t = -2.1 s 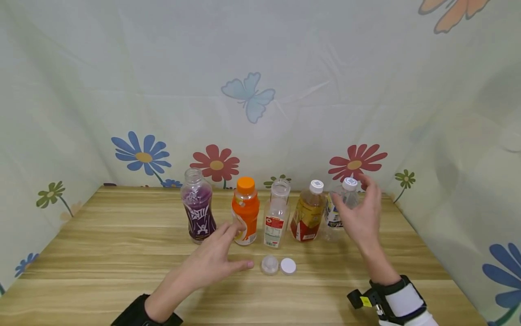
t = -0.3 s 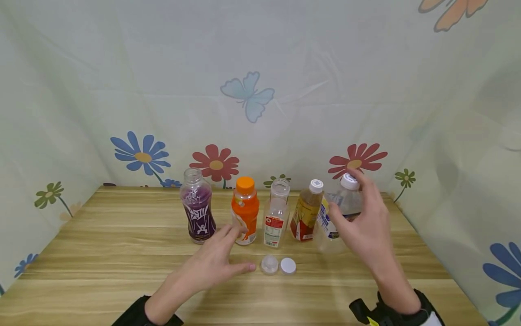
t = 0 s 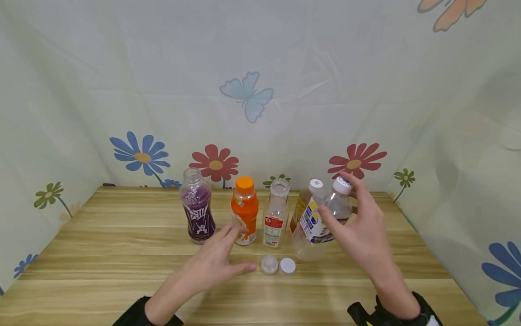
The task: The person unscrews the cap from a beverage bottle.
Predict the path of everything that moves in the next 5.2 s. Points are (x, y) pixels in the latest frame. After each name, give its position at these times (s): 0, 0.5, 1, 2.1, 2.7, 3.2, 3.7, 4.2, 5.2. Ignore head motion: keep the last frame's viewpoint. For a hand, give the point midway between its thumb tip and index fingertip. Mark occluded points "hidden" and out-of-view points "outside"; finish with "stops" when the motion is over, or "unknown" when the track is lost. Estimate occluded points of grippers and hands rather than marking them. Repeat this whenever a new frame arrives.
clear plastic bottle with blue, white and yellow label: (319, 222) (289, 231) (270, 236) (259, 241) stops
white bottle cap with printed top: (343, 186) (318, 201) (305, 213) (293, 222) (291, 227) (293, 234) (292, 234) (290, 234) (290, 226)
right hand: (332, 191) (307, 206) (293, 216) (289, 216) (298, 225) (303, 230) (300, 231) (299, 232) (294, 229)

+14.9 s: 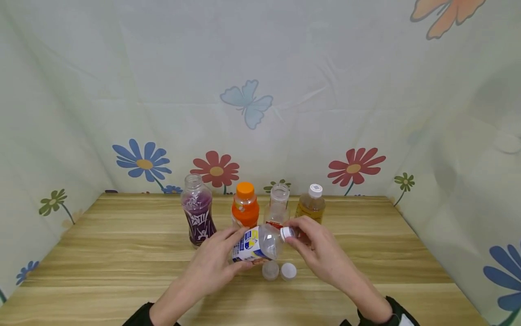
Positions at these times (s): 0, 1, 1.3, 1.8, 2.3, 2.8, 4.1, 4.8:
right hand: (288, 233) (288, 229) (289, 230) (287, 233) (288, 233) (289, 225) (288, 229) (292, 223)

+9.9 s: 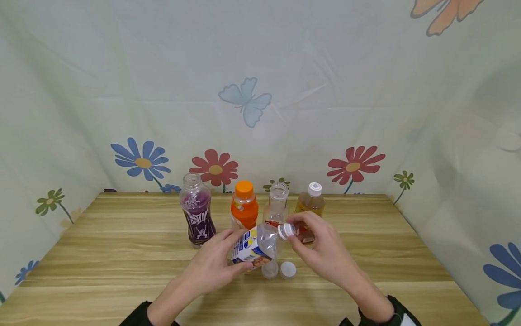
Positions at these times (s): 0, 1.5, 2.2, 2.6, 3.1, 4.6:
clear plastic bottle with blue, white and yellow label: (252, 246) (253, 240) (254, 241) (255, 240) (258, 241) (288, 240)
white bottle cap with printed top: (288, 230) (301, 260) (301, 265) (303, 268) hidden (305, 266)
right hand: (290, 229) (302, 258) (305, 263) (301, 254) (281, 235) (299, 221)

